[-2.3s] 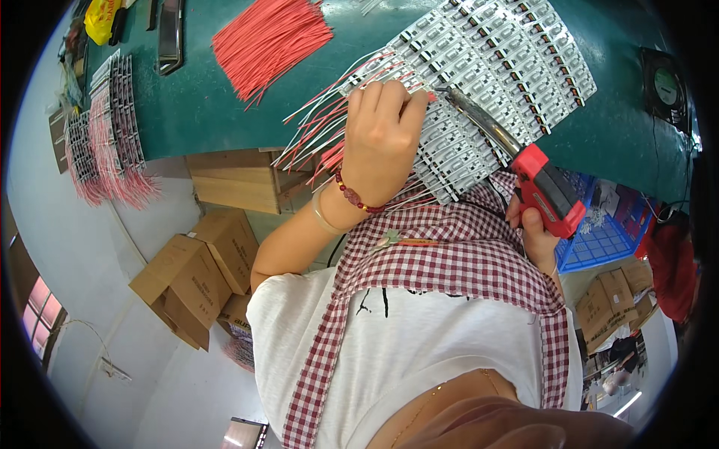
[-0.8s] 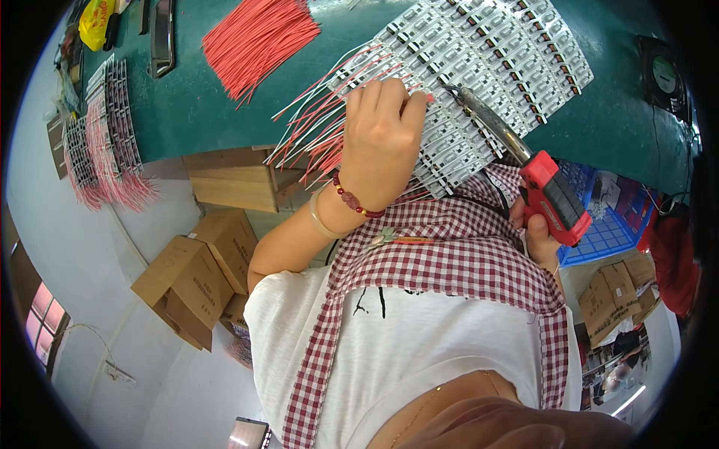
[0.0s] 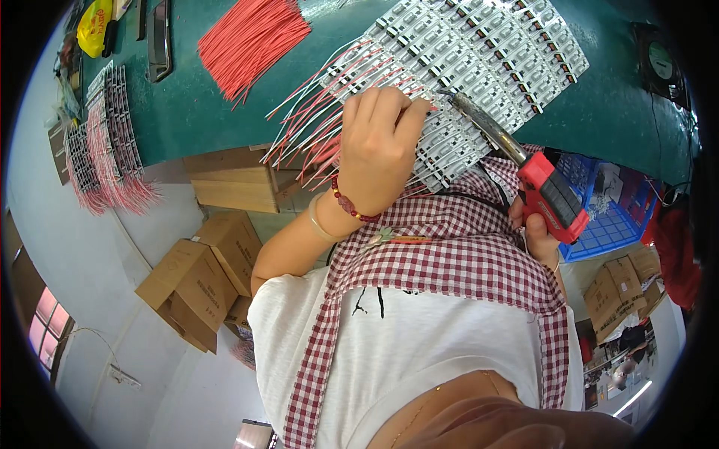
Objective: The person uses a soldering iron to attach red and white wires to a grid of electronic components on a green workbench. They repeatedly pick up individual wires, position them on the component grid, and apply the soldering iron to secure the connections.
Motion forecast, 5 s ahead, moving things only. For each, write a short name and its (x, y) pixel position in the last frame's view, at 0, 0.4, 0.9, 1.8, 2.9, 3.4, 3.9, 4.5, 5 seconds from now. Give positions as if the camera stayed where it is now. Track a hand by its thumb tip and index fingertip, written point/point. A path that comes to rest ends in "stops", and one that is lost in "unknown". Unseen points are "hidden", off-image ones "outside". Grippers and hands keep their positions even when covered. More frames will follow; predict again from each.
red and black soldering gun: (541, 184) (534, 185) (534, 185) (541, 190) (539, 190) (534, 188) (545, 194) (541, 196) (545, 200)
left hand: (409, 119)/(425, 103) (405, 116)/(423, 104) (404, 116)/(423, 104) (418, 119)/(433, 105) (421, 115)/(431, 107) (421, 119)/(432, 109) (419, 114)/(430, 104) (427, 123)/(440, 115) (428, 117)/(436, 114)

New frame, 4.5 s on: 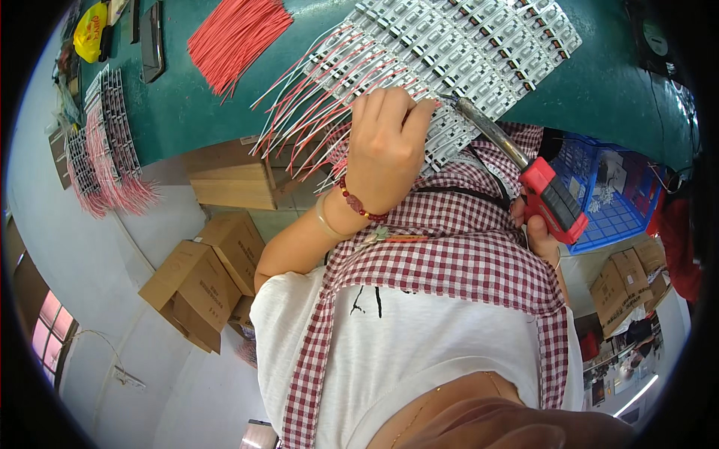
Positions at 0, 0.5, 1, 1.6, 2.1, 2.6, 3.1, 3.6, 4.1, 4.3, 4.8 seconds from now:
red and black soldering gun: (543, 189) (547, 193) (540, 194) (547, 196) (550, 197) (695, 231) (674, 201) (556, 195) (540, 193) (549, 199) (542, 203)
left hand: (420, 113)/(433, 105) (421, 108)/(429, 104) (428, 117)/(438, 111) (430, 114)/(436, 110) (430, 114)/(438, 109) (422, 110)/(425, 108) (420, 118)/(432, 110) (435, 120)/(443, 114) (434, 117)/(441, 114) (434, 117)/(440, 113) (440, 116)/(437, 116)
right hand: (525, 217)/(516, 203) (529, 224)/(519, 201) (523, 221)/(516, 204) (524, 224)/(519, 209) (535, 226)/(523, 206) (691, 219)/(687, 186) (667, 214)/(660, 165) (544, 228)/(526, 200) (521, 216)/(518, 204) (525, 215)/(522, 201) (525, 227)/(518, 212)

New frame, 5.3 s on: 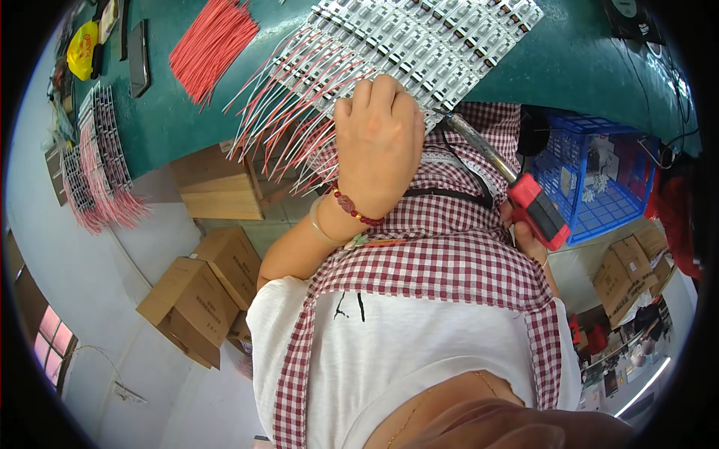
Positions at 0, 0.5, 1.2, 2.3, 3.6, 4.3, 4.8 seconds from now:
red and black soldering gun: (528, 200) (539, 199) (595, 139) (547, 201) (581, 170) (631, 125) (639, 132)
left hand: (412, 112)/(409, 111) (415, 112)/(409, 110) (235, 39)/(230, 39) (413, 128)/(411, 124) (412, 124)/(409, 115) outside outside
right hand: (500, 217)/(505, 211) (520, 223)/(512, 204) (603, 166)/(566, 128) (540, 224)/(521, 196) (579, 196)/(550, 157) (634, 148)/(599, 103) (639, 155)/(608, 108)

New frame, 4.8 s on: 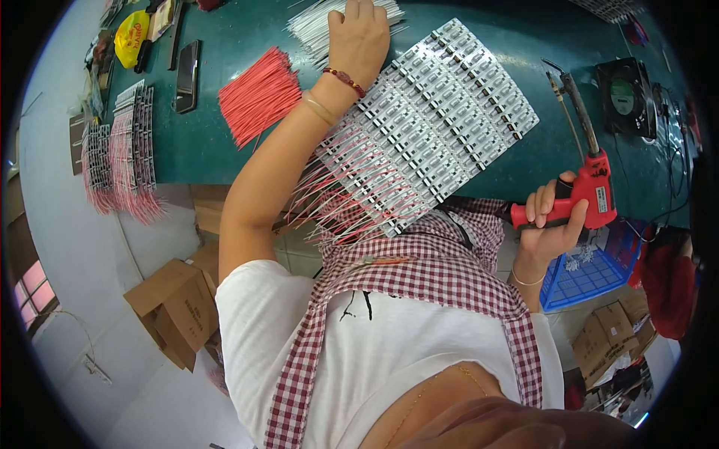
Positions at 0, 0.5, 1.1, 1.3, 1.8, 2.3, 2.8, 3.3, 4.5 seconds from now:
red and black soldering gun: (591, 186) (593, 185) (582, 168) (583, 169) (586, 170) (581, 161) (551, 148) (541, 154) (506, 141)
white component grid panel: (427, 126) (427, 126) (427, 126) (427, 126) (427, 126) (427, 126) (427, 126) (416, 130) (399, 138)
small bunch of white wires: hidden hidden hidden hidden (327, 3) (352, 20) (337, 23) (347, 162) (311, 132)
left hand: (384, 22)/(377, 24) outside (388, 32)/(377, 31) (391, 35)/(379, 30) (333, 3)/(350, 13) (359, 25)/(372, 16) (359, 47)/(369, 46) (403, 194)/(411, 184) (366, 111)/(380, 94)
right hand: (591, 203)/(566, 171) (591, 199)/(567, 171) (584, 186)/(556, 162) unknown

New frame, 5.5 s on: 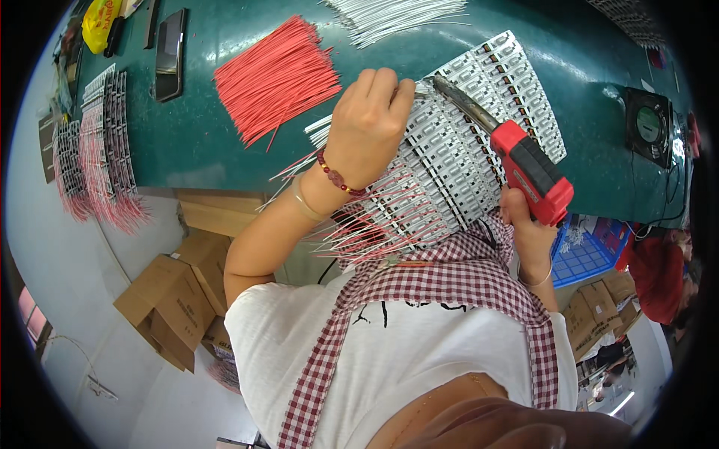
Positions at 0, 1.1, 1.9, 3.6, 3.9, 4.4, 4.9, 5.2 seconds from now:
red and black soldering gun: (521, 159) (551, 171) (526, 175) (537, 183) (526, 185) (536, 192) (524, 197) (524, 200)
small bunch of white wires: (322, 128) (319, 124) (327, 135) (330, 140) (330, 141) (330, 142) (337, 151) (337, 151)
left hand: (389, 103)/(409, 84) (392, 97)/(409, 77) (401, 113)/(420, 91) (405, 115)/(421, 96) (408, 121)/(425, 102) (408, 119)/(424, 101) (415, 130)/(430, 112) (416, 130)/(430, 112)
right hand: (497, 196)/(505, 184) (541, 206)/(526, 168) (504, 205)/(507, 191) (519, 210)/(514, 187) (503, 213)/(504, 202) (517, 222)/(515, 191) (503, 224)/(504, 204) (499, 224)/(503, 206)

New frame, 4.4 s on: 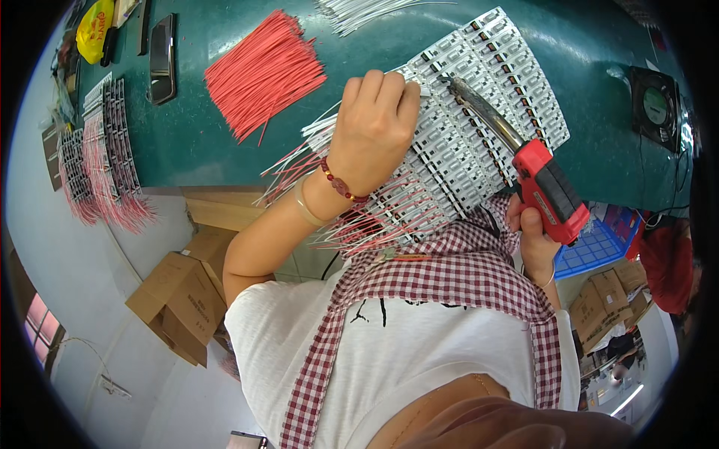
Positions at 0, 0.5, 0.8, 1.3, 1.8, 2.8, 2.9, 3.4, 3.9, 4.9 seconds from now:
red and black soldering gun: (541, 180) (529, 185) (530, 188) (554, 193) (535, 194) (530, 203) (530, 204) (533, 206) (541, 210) (542, 218)
small bunch of white wires: (320, 134) (328, 142) (328, 142) (329, 140) (332, 149) (341, 155) (340, 155) (342, 157) (340, 152) (342, 157)
left hand: (401, 105)/(416, 85) (409, 117)/(423, 96) (410, 116)/(423, 96) (411, 115)/(423, 96) (415, 128)/(431, 107) (422, 137)/(439, 116) stops
right hand: (521, 212)/(520, 178) (508, 213)/(509, 192) (504, 213)/(508, 194) (540, 227)/(529, 181) (516, 225)/(510, 204) (508, 227)/(507, 217) (512, 228)/(509, 218) (510, 229)/(509, 215) (522, 237)/(512, 227) (519, 242)/(512, 229)

